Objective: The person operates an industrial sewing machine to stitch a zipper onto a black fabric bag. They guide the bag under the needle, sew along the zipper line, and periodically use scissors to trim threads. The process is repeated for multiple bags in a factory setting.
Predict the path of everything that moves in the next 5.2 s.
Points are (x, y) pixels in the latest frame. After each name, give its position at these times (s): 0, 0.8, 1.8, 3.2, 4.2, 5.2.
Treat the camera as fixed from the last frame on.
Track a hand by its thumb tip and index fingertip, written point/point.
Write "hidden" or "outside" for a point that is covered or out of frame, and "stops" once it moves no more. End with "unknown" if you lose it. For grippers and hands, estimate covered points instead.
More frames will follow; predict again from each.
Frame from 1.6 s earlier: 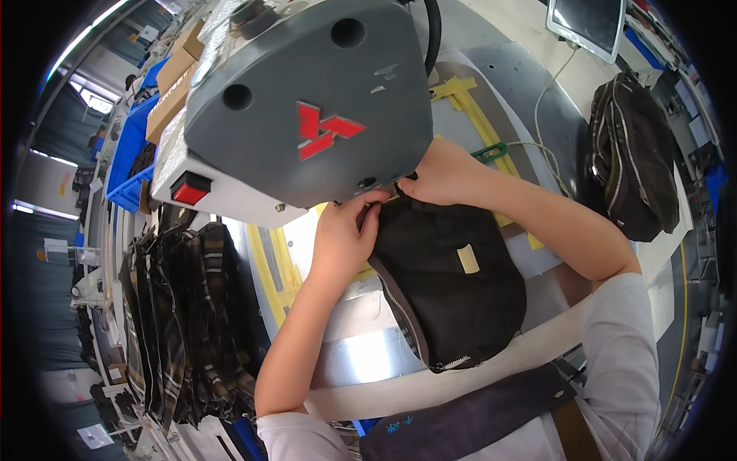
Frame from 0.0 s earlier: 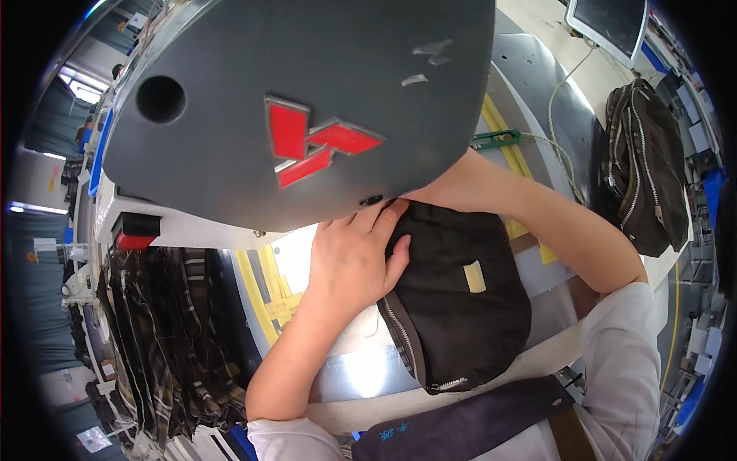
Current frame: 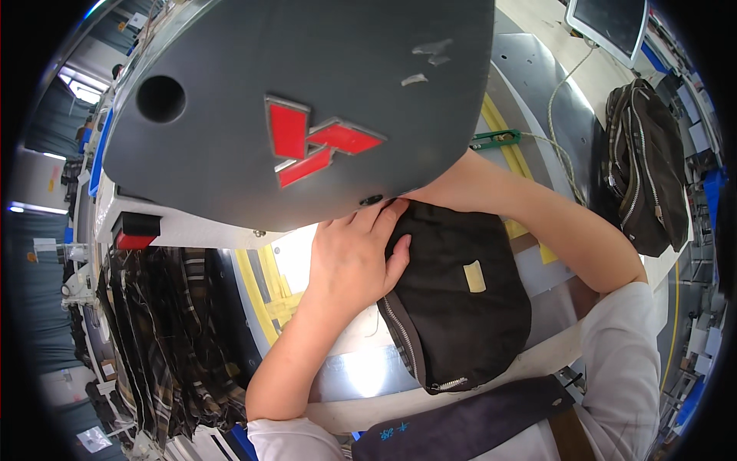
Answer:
left hand: (399, 238)/(401, 202) (397, 253)/(403, 212) (389, 247)/(387, 212) (389, 239)/(381, 200) (394, 256)/(387, 214) (391, 237)/(380, 198)
right hand: (399, 182)/(400, 177) (427, 214)/(422, 202) (432, 210)/(426, 199) (426, 196)/(422, 186) (432, 213)/(422, 196) (427, 196)/(419, 183)

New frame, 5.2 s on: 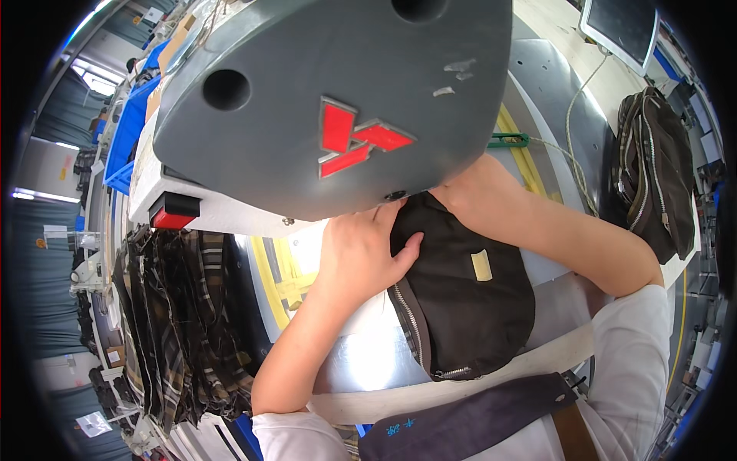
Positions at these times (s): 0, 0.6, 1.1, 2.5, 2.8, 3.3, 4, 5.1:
black zippered fabric bag: (463, 286) (476, 290) (469, 361) (468, 363) (473, 349) (473, 350) (462, 351) (462, 366)
green thread snips: (504, 141) (504, 141) (504, 141) (446, 228) (502, 150) (495, 145) stops
left hand: (409, 234)/(400, 196) (430, 243)/(420, 200) (434, 299)/(430, 278) (444, 307)/(443, 300) (435, 282)/(429, 275) (437, 289)/(430, 263) (430, 284)/(417, 276) (416, 307)/(421, 305)
right hand: (444, 196)/(438, 183) (458, 200)/(446, 180) (472, 297)/(455, 297) (453, 244)/(466, 225) (467, 215)/(468, 201) (443, 273)/(449, 268) (442, 270)/(445, 262) (458, 319)/(468, 327)

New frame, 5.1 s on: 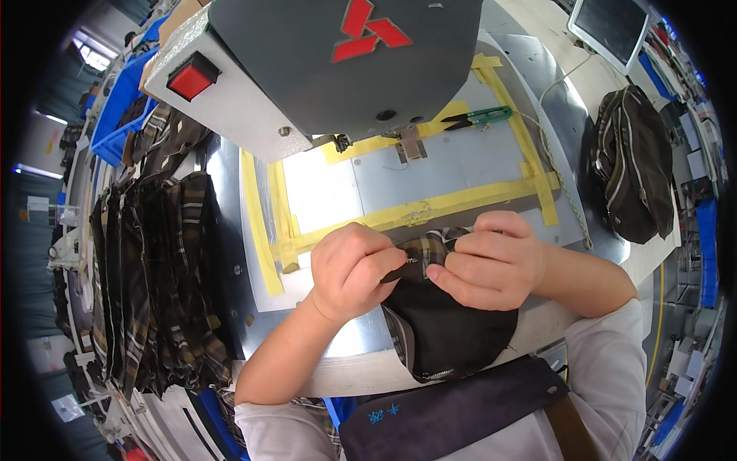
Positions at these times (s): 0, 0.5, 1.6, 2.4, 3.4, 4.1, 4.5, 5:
black zippered fabric bag: (449, 311) (450, 300) (642, 161) stops
black zippered fabric bag: hidden hidden (94, 293) (72, 266) (452, 290) (428, 276) (421, 270) (440, 279)
green thread snips: (478, 118) (478, 118) (478, 118) (524, 121) (547, 132) stops
left hand: (397, 261)/(404, 249) (370, 222)/(365, 209) (417, 243)/(425, 231) (71, 325)/(66, 322) (422, 220)/(409, 204) (393, 195)/(382, 182) (386, 186)/(384, 186) (398, 193)/(388, 189)
right hand: (442, 268)/(452, 275) (471, 259)/(462, 236) (520, 151)/(505, 129) (537, 151)/(531, 132) (424, 218)/(429, 212) (434, 215)/(426, 223) (448, 191)/(428, 210) (422, 191)/(419, 182)

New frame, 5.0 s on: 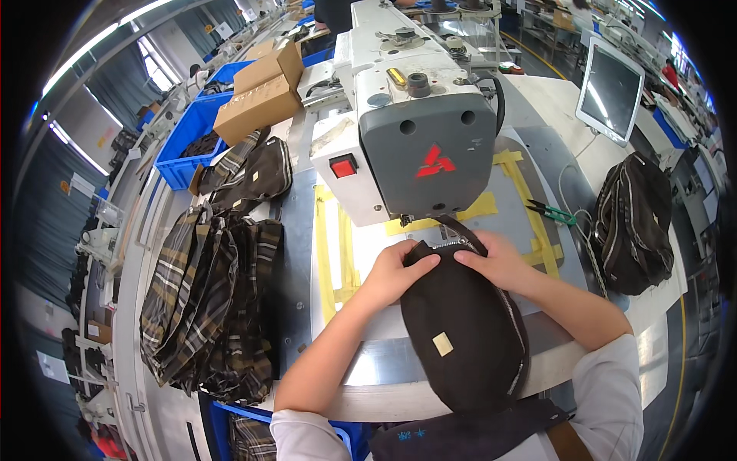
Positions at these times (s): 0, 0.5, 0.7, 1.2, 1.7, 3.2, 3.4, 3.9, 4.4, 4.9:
black zippered fabric bag: (463, 328) (454, 338) (448, 343) (447, 339) (445, 347) (447, 345) (447, 346) (449, 342) stops
left hand: (436, 262)/(428, 259) (435, 266)/(426, 257) (436, 270)/(429, 263) (435, 270)/(428, 263) (434, 282)/(428, 273) (436, 276)/(439, 271) (433, 275)/(437, 270) (433, 276)/(435, 274) (433, 277)/(434, 268) (435, 274)/(434, 267)
right hand: (454, 261)/(452, 255) (449, 266)/(454, 259) (447, 270)/(450, 264) (449, 260)/(448, 260) (447, 276)/(441, 270) (449, 272)/(450, 268) (450, 276)/(452, 270) (445, 269)/(442, 267) stops

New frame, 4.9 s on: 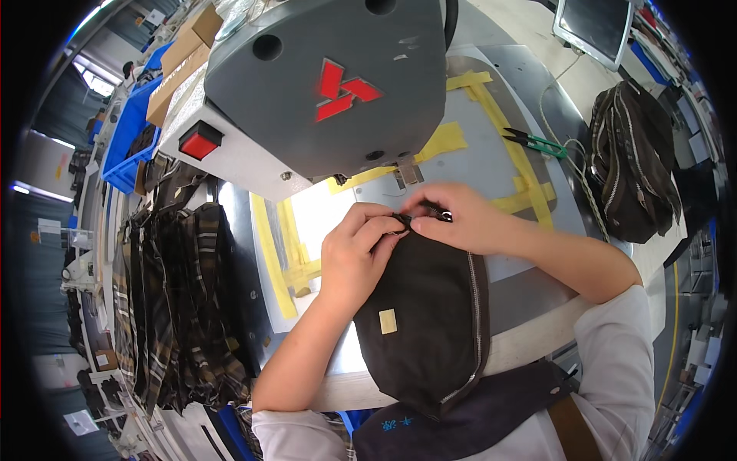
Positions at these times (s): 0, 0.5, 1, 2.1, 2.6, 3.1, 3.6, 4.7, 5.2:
right hand: (413, 223)/(409, 218) (419, 231)/(410, 227) (412, 220)/(411, 213) (415, 225)/(416, 214) (413, 221)/(416, 216) (417, 207)/(409, 190) (417, 230)/(418, 220) (416, 223)/(418, 219) (418, 222)/(418, 216)

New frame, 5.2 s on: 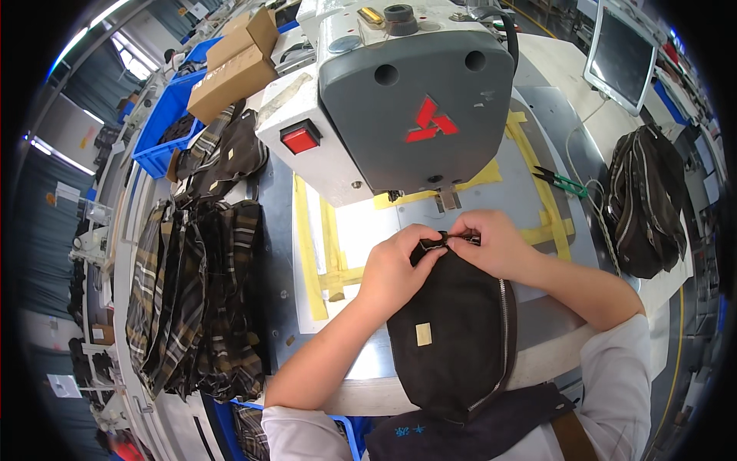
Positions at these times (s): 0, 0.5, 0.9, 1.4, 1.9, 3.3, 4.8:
left hand: (439, 248)/(432, 240) (436, 257)/(436, 247) (435, 244)/(430, 241) (438, 248)/(434, 242) (438, 246)/(433, 242) (427, 236)/(423, 232) (428, 239)/(422, 236)

